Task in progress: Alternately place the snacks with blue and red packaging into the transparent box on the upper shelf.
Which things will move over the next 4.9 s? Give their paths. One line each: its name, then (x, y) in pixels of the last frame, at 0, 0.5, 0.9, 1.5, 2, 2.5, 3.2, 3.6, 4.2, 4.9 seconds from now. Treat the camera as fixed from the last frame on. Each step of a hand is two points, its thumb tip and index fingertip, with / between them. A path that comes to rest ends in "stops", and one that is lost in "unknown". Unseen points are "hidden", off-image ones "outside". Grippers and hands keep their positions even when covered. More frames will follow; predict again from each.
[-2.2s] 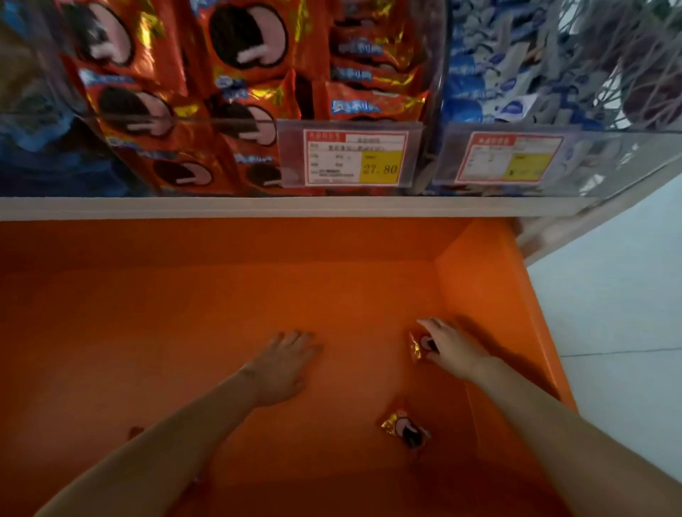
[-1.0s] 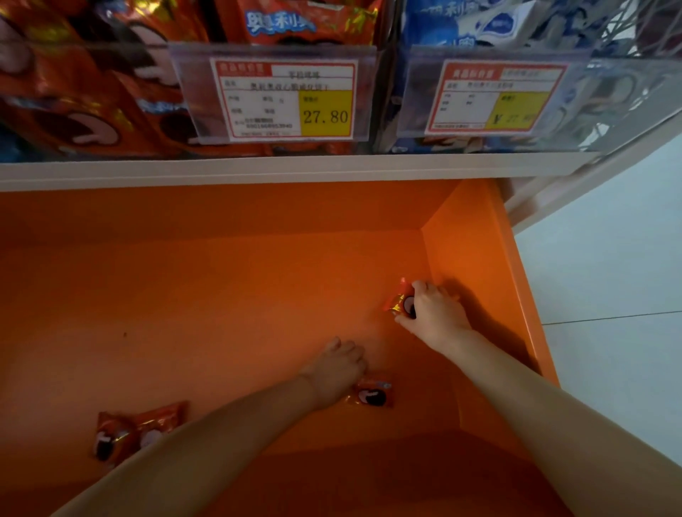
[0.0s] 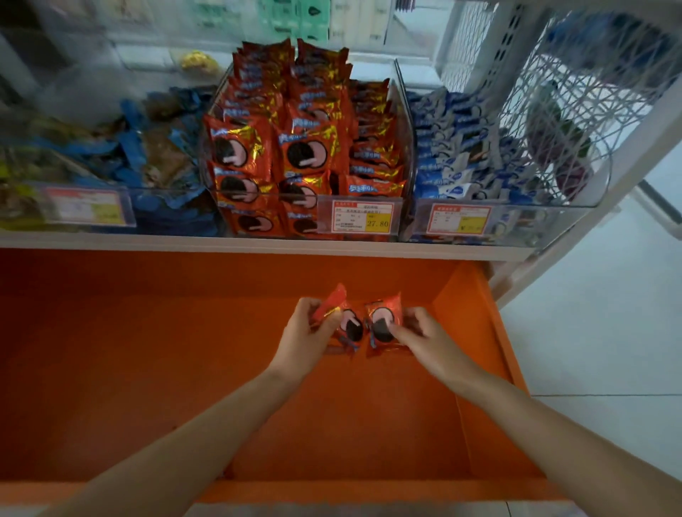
red Oreo snack packet: (384, 324) (396, 334) (443, 225) (368, 68) (366, 70) (361, 62) hidden hidden hidden hidden
red Oreo snack packet: (341, 322) (349, 311) (331, 228) (266, 69) (262, 72) (263, 69) (330, 50) (374, 52) (361, 75) (370, 78)
left hand: (341, 312)/(334, 306) (373, 320)/(357, 290) (346, 236)/(332, 197) (286, 74)/(259, 51) (284, 78)/(256, 60) (284, 73)/(257, 52) (326, 54)/(307, 27) (331, 103)/(325, 85) (320, 114)/(315, 119) (320, 128)/(313, 115)
right hand: (385, 322)/(387, 312) (383, 333)/(388, 310) (435, 229)/(447, 192) (370, 75)/(388, 58) (375, 79)/(377, 55) (377, 69)/(373, 54) (341, 68)/(348, 45) (375, 40)/(392, 22) (375, 71)/(372, 54) (362, 109)/(364, 96)

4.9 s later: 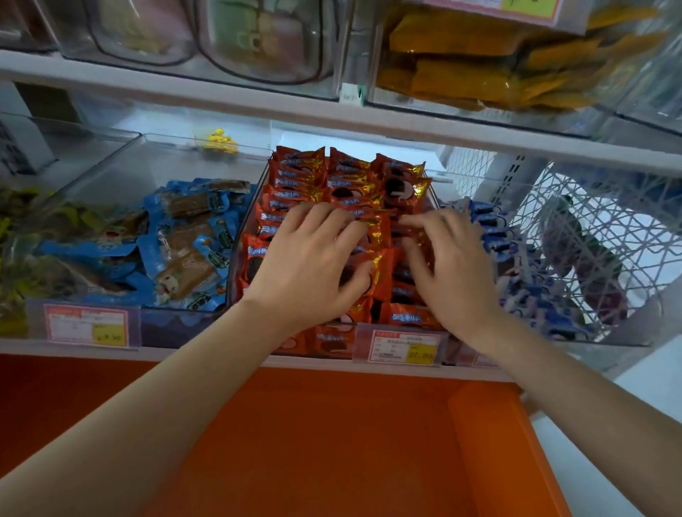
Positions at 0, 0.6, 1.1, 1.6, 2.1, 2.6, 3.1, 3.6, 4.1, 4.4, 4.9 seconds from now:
red Oreo snack packet: outside outside outside outside (230, 509) (286, 436) (301, 221) (311, 189) (364, 194) (395, 206) (410, 211)
red Oreo snack packet: outside outside outside outside (269, 498) (345, 431) (426, 231) (404, 195) (409, 192) hidden hidden
left hand: (367, 256)/(355, 235) (226, 484)/(239, 455) outside outside (233, 513)/(249, 478) (288, 441)/(302, 395) (316, 241)/(285, 193) (327, 202)/(306, 167) (364, 198)/(347, 164) (396, 214)/(375, 179) (375, 242)/(363, 220)
right hand: (408, 234)/(408, 219) (296, 491)/(284, 467) outside outside (267, 506)/(276, 483) (328, 437)/(331, 408) (416, 239)/(427, 224) (407, 198)/(418, 187) (415, 188)/(417, 176) (402, 216)/(412, 183) (408, 207)/(435, 200)

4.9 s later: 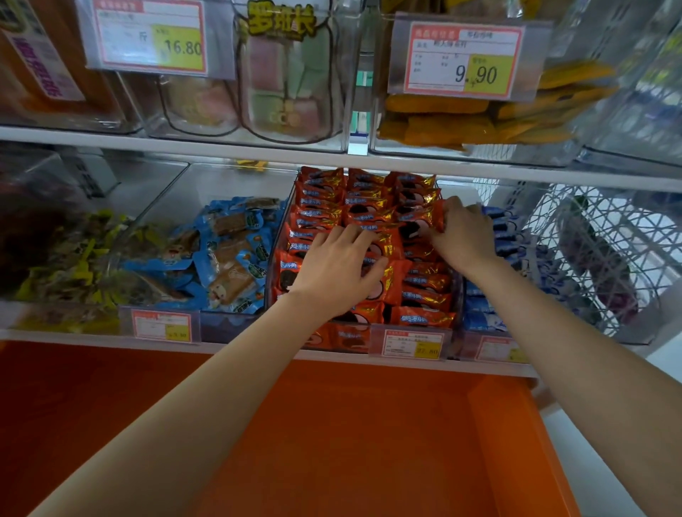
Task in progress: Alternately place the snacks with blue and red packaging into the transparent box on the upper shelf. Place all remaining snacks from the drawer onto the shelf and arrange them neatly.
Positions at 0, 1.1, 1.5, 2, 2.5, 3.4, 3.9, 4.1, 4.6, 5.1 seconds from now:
orange drawer: (288, 439) (269, 501) (274, 455) (264, 424) (244, 410) (247, 397) (284, 395) stops
left hand: (384, 255)/(375, 235) outside (302, 498)/(291, 499) (316, 446)/(335, 388) (339, 358)/(329, 290) (310, 377)/(327, 345) (359, 268)/(351, 237) (389, 268)/(377, 249) (456, 249)/(446, 221) (483, 267)/(466, 229)
right hand: (417, 219)/(443, 211) (346, 338)/(330, 309) (363, 334)/(338, 307) (378, 303)/(379, 267) (372, 226)/(391, 220) (386, 232)/(396, 221) (388, 220)/(389, 218) (414, 250)/(417, 202) (509, 217)/(520, 210) (513, 240)/(513, 246)

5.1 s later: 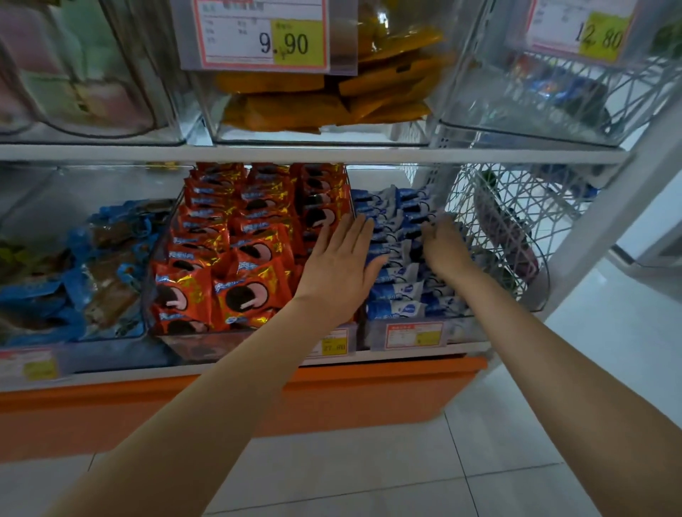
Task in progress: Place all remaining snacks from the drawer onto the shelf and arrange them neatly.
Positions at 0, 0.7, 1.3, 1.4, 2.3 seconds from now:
left hand: (383, 255)/(368, 216) (278, 219)/(270, 203) (205, 268)/(206, 259) (234, 253)/(245, 227) (241, 319)/(252, 280)
right hand: (422, 222)/(425, 228) (326, 233)/(315, 181) (259, 300)/(278, 278) (272, 301)/(287, 281) (262, 280)/(290, 255)

